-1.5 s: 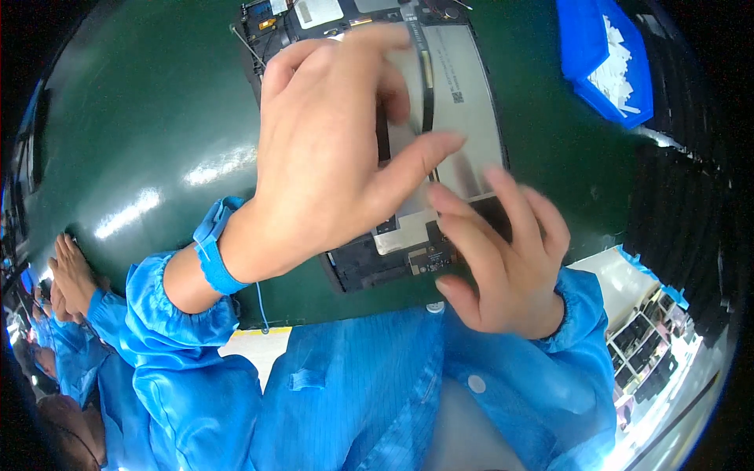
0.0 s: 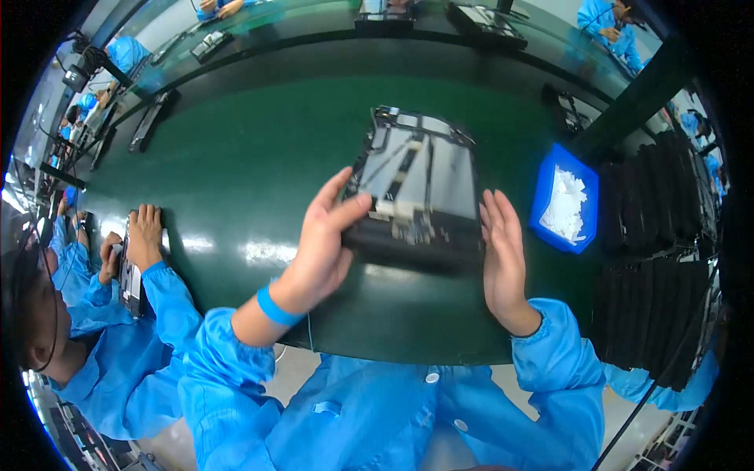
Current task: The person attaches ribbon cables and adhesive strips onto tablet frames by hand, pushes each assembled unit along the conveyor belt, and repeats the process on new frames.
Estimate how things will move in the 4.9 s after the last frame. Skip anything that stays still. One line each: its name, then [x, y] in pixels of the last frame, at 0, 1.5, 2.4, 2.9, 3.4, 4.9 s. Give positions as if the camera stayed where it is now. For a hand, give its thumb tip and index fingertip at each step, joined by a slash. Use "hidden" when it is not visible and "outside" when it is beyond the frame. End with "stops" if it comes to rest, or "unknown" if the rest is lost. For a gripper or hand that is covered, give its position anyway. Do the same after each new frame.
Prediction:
black tablet frame with silver panel: [415, 188] [295, 83] stops
black tablet frame with silver panel: [568, 112] [568, 112] [568, 112] [568, 112] [568, 112] [531, 109]
left hand: [367, 195]/[354, 169] [359, 188]/[358, 175] outside [75, 306]/[98, 328] [82, 179]/[106, 184] [500, 96]/[486, 102]
right hand: [495, 226]/[496, 191] [472, 259]/[463, 259] [474, 287]/[467, 282] [472, 290]/[463, 285] [477, 290]/[467, 288] [470, 285]/[463, 282]

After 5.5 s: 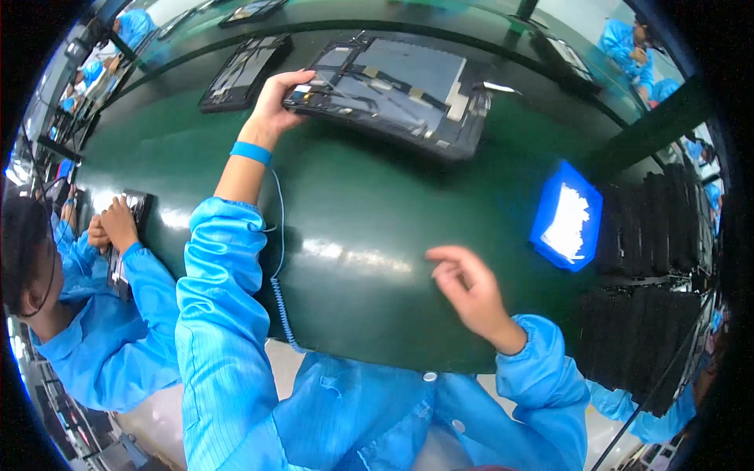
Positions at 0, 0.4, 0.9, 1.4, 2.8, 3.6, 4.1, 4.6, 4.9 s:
black tablet frame with silver panel: [391, 92] [412, 245] [419, 242] stops
wide black and gold ribbon cable: [395, 85] [395, 85] [395, 85] [415, 297] [414, 247] [429, 250] [415, 249] [406, 247] [406, 247]
narrow black ribbon cable: [500, 88] [500, 88] [500, 88] [500, 88] [500, 88] [500, 88] [500, 88] [423, 371] [423, 364]
left hand: [308, 74]/[316, 70] [389, 162]/[414, 147] [399, 159]/[391, 154] [396, 277]/[405, 276] [412, 241]/[406, 230] [419, 248]/[423, 217] [404, 230]/[411, 168] [423, 340]/[421, 337] [401, 317]/[414, 325]
right hand: [440, 277]/[432, 255] [503, 221]/[484, 199] [493, 247]/[497, 215] [448, 269]/[444, 256] [593, 210]/[601, 205] [428, 338]/[418, 313] [456, 328]/[428, 322] [438, 321]/[427, 310] [441, 318]/[428, 303]

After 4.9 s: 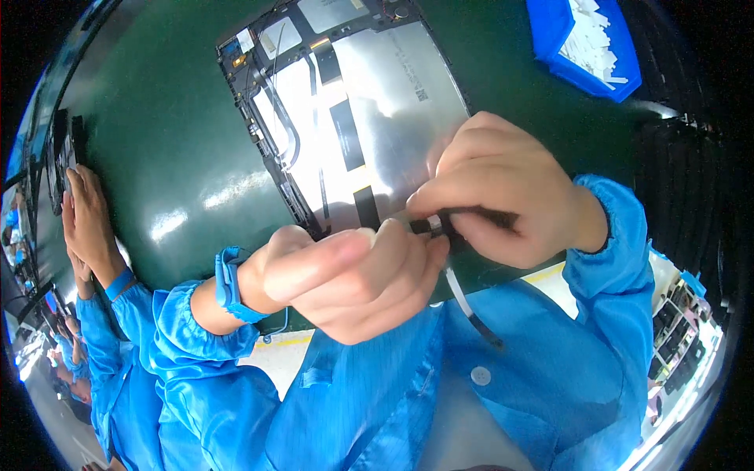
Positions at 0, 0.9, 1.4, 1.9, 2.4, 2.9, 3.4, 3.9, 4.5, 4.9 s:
black tablet frame with silver panel: [353, 124] [353, 124] [353, 124] [353, 124] [353, 124] [353, 124] [353, 124] [353, 124] [353, 124] [401, 124]
narrow black ribbon cable: [458, 291] [442, 125] [446, 130] [452, 129] [445, 138] [433, 137] [432, 140] [422, 141] [423, 112] [408, 112]
left hand: [400, 241]/[424, 245] [417, 145]/[403, 123] [415, 145]/[405, 127] [409, 137]/[404, 119] [420, 149]/[408, 135] [405, 143]/[393, 130] [410, 143]/[392, 129] [399, 147]/[378, 131] [417, 100]/[349, 30] [322, 113]/[290, 59]
right hand: [460, 214]/[431, 205] [562, 109]/[563, 77] [609, 51]/[611, 28] [485, 213]/[471, 199] [485, 221]/[470, 211] [481, 215]/[466, 203] [481, 214]/[469, 203] [474, 222]/[462, 209] [463, 207]/[440, 135] [478, 123]/[473, 58]

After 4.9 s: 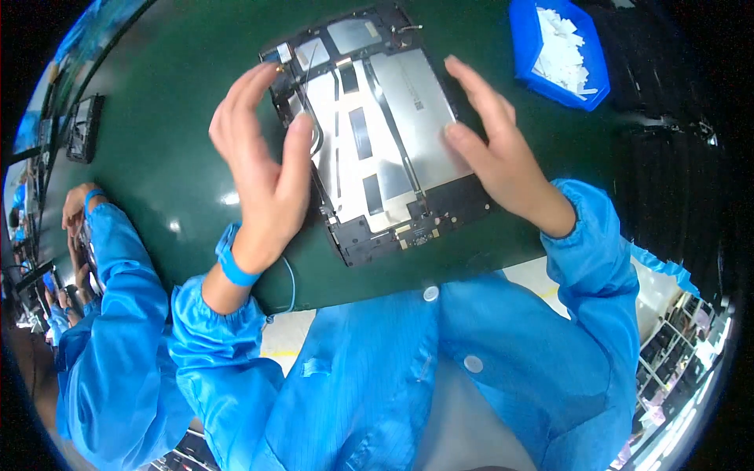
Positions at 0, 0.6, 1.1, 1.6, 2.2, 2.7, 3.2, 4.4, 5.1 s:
black tablet frame with silver panel: [371, 132] [385, 127] outside outside stops
left hand: [304, 122]/[277, 72] [354, 226]/[312, 157] [232, 40]/[219, 24] [234, 11]/[230, 15] [288, 21]/[291, 14] [295, 20]/[296, 14] [297, 18]/[298, 12] outside outside
right hand: [453, 133]/[448, 71] [438, 165]/[456, 81] [453, 160]/[449, 91] [442, 189]/[421, 162] [423, 191]/[411, 187] [426, 198]/[413, 193] [427, 198]/[417, 192] [407, 200]/[398, 191] [386, 203]/[379, 192]

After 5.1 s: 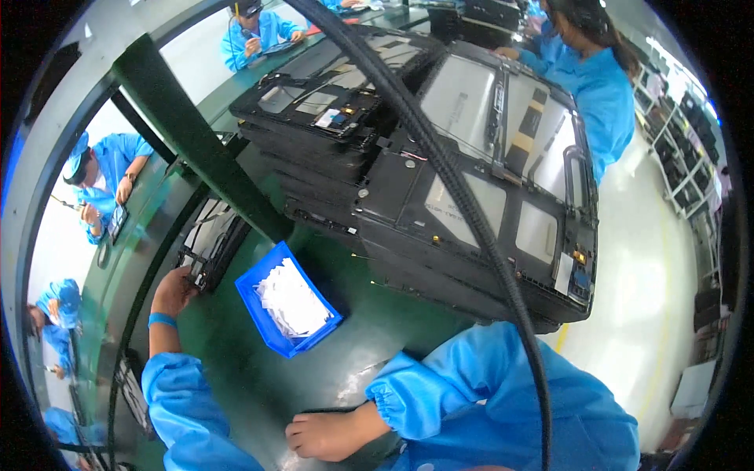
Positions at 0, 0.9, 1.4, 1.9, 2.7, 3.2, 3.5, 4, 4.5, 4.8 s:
black tablet frame with silver panel: [214, 239] [244, 402] [280, 402] [278, 404] [300, 410] stops
wide black and gold ribbon cable: hidden hidden [284, 412] [284, 412] [333, 454] [358, 467] [284, 398] [294, 402] [287, 409] [295, 419]
left hand: [188, 268]/[190, 278] [178, 406]/[181, 395] [164, 415]/[151, 409] [303, 457]/[259, 443] [297, 455]/[295, 455] [312, 465]/[317, 465] [272, 418]/[261, 416] [276, 419]/[265, 417] [262, 420]/[224, 401] [258, 423]/[240, 412]
right hand: [321, 456]/[313, 453] [263, 351]/[255, 364] [281, 387]/[265, 355] [286, 396]/[266, 349] [301, 434]/[284, 435] [274, 396]/[271, 400] [292, 260]/[289, 243] [330, 455]/[316, 452] [293, 437]/[280, 426] [298, 416]/[290, 411]

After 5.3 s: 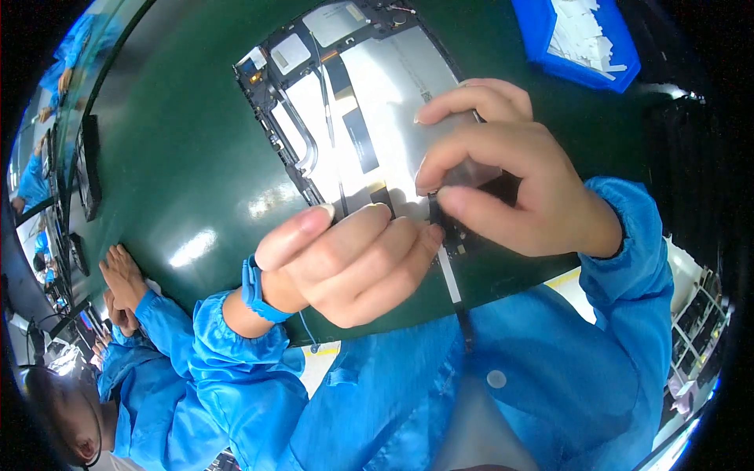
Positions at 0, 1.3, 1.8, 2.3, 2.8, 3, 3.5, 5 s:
narrow black ribbon cable: [450, 277] [459, 113] [411, 101] [414, 131] [439, 130] [442, 123] [444, 120] [444, 131]
left hand: [399, 237]/[415, 232] [442, 117]/[424, 107] [398, 109]/[379, 100] [401, 139]/[382, 131] [424, 138]/[402, 129] [427, 130]/[410, 121] [439, 132]/[414, 127] [434, 141]/[405, 135]
right hand: [455, 191]/[446, 182] [628, 37]/[630, 28] [480, 207]/[461, 188] [476, 219]/[465, 208] [499, 224]/[490, 209] [495, 224]/[491, 211] [506, 228]/[494, 210] [507, 224]/[491, 209]

